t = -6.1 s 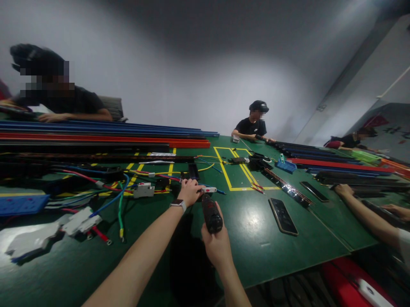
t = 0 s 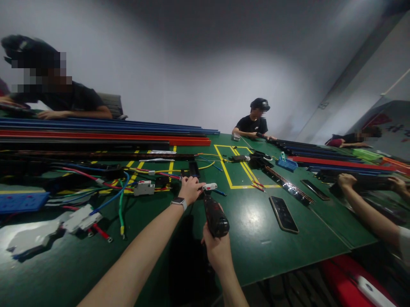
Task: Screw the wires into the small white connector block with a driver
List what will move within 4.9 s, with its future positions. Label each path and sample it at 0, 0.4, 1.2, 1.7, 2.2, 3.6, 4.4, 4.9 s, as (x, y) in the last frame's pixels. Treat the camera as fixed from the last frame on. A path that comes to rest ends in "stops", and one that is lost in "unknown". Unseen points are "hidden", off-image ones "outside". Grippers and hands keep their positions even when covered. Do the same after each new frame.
black cordless drill driver: (215, 217) (215, 215) (213, 213) (213, 213) (214, 213) (213, 213) (229, 208) (240, 205)

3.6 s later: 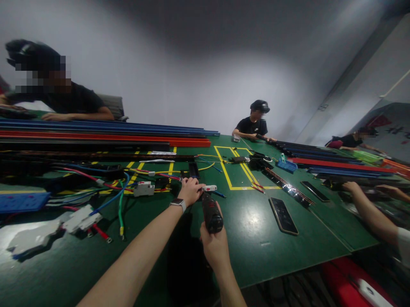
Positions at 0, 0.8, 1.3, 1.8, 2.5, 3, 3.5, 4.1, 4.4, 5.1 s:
black cordless drill driver: (212, 213) (228, 209) (239, 206) (228, 187) (232, 186) stops
short red wire: (258, 188) (258, 188) (258, 188) (258, 188) (257, 186) (257, 185) (221, 183) (220, 187) (221, 193) (223, 192)

